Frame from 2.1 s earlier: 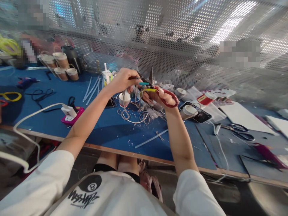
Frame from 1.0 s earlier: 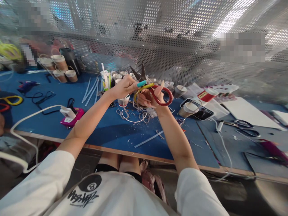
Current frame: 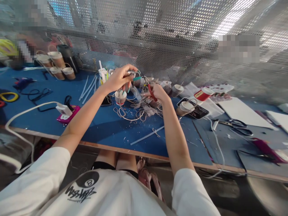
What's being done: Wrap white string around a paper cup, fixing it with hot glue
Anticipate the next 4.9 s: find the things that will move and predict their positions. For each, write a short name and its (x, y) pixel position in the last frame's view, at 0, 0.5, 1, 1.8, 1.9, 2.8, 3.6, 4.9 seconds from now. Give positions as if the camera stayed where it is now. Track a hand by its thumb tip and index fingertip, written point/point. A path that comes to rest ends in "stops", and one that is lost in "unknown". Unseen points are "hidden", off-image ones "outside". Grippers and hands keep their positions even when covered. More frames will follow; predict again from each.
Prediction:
red and yellow scissors: (150, 89) (164, 91) (163, 102) hidden hidden hidden hidden hidden
tangled length of grey twine: (133, 76) (133, 77) (134, 79) (137, 80) (137, 80) (139, 83) (138, 83) (141, 81)
left hand: (136, 76)/(137, 73) (138, 75)/(131, 85) (140, 80)/(126, 85) (141, 86)/(137, 76) (141, 85)/(139, 77) (142, 88)/(135, 69) (136, 95)/(137, 77) (140, 82)/(137, 66)
right hand: (140, 94)/(148, 92) (166, 87)/(166, 89) (151, 71)/(150, 82) (139, 72)/(142, 84) (139, 72)/(142, 85) (140, 80)/(145, 90) (137, 79)/(146, 89) (143, 70)/(146, 84)

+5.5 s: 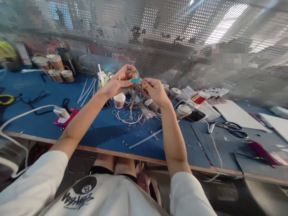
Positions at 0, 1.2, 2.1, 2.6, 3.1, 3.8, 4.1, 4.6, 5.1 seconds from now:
tangled length of grey twine: (136, 88) (135, 88) (133, 89) (135, 90) (137, 88) (136, 82) (153, 75) (147, 81) (123, 85)
left hand: (134, 73)/(133, 71) (136, 72)/(132, 69) (134, 73)/(132, 70) (138, 81)/(133, 69) (138, 85)/(133, 69) (131, 81)/(130, 70) (125, 76)/(125, 69) (119, 60)/(111, 67) (119, 64)/(111, 70)
right hand: (138, 77)/(145, 89) (140, 86)/(134, 81) (135, 89)/(134, 80) (138, 85)/(139, 79) (138, 85)/(142, 76) (138, 84)/(141, 74) (159, 76)/(171, 69) (150, 76)/(151, 75) (129, 87)/(130, 88)

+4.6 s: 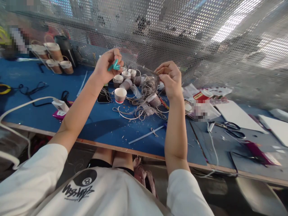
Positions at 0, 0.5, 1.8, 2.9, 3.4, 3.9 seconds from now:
tangled length of grey twine: (151, 76) (126, 79) (127, 79) (149, 77) (154, 78) (158, 79)
left hand: (123, 51)/(113, 59) (123, 56)/(114, 62) (121, 60)/(115, 60) (101, 43)/(92, 49) unknown
right hand: (155, 70)/(155, 70) (132, 82)/(133, 83) (131, 81)/(134, 77) (156, 64)/(153, 76) unknown

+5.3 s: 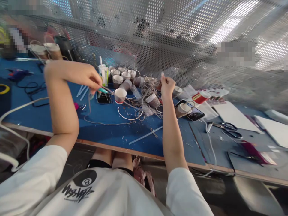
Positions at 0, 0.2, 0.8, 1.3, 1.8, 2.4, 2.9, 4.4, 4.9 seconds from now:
tangled length of grey twine: (142, 105) (151, 87) (147, 79) (140, 72) (142, 60) (130, 64) (127, 71) (105, 97) (105, 97)
left hand: (102, 89)/(102, 87) (124, 92)/(122, 86) (141, 80)/(131, 87) (122, 61)/(114, 73) (113, 46)/(109, 54) (119, 46)/(112, 58) (115, 51)/(110, 61) (101, 63)/(102, 66) (117, 76)/(107, 72)
right hand: (161, 73)/(160, 82) (158, 67)/(156, 78) (163, 65)/(160, 75) (167, 65)/(166, 80) (176, 61)/(168, 76) (168, 68)/(160, 77) (165, 83)/(164, 93) (206, 73)/(209, 79) (194, 69)/(204, 73)

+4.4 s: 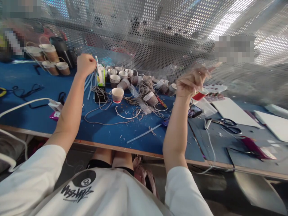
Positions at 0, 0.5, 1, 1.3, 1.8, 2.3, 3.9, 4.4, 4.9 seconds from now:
tangled length of grey twine: (103, 96) (102, 96) (101, 95) (140, 80) (123, 82) (109, 83) (91, 95) (96, 95) (95, 94)
left hand: (97, 62)/(98, 66) (113, 75)/(103, 71) (103, 71)/(106, 68) (150, 86)/(150, 81) (139, 60)/(134, 76) (122, 46)/(120, 61) unknown
right hand: (203, 68)/(206, 74) (190, 64)/(200, 68) (189, 62)/(195, 66) (170, 62)/(174, 63) (183, 55)/(177, 75) (173, 65)/(176, 73) (123, 67)/(126, 72) (118, 61)/(117, 64) (129, 56)/(130, 62)

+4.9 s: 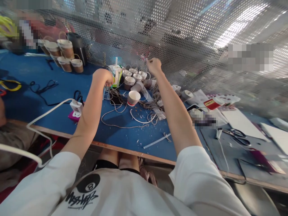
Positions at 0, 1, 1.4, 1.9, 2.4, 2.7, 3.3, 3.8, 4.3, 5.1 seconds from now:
tangled length of grey twine: (115, 98) (130, 111) stops
twine-wrapped paper cup with red base: (133, 98) (134, 97) (132, 87) (133, 77) (138, 94) (136, 93) (137, 99) stops
white string: (139, 121) (139, 121) (134, 106) (134, 103) (151, 112) (147, 112) (153, 109) (169, 101) (154, 97) (156, 113)
left hand: (111, 85)/(114, 85) (134, 103)/(138, 91) (132, 91)/(134, 77) (132, 84)/(134, 63) (136, 100)/(140, 89) (135, 99)/(139, 87) (135, 105)/(140, 92) (170, 110)/(163, 115) (163, 75)/(156, 87) (144, 133)/(133, 130)
right hand: (145, 59)/(145, 65) (138, 122)/(141, 116) (139, 110)/(134, 109) (134, 105)/(130, 98) (154, 121)/(156, 116) (150, 120)/(151, 118) (163, 106)/(163, 110) (167, 81)/(164, 85) (154, 91)/(153, 95) (153, 114)/(154, 111)

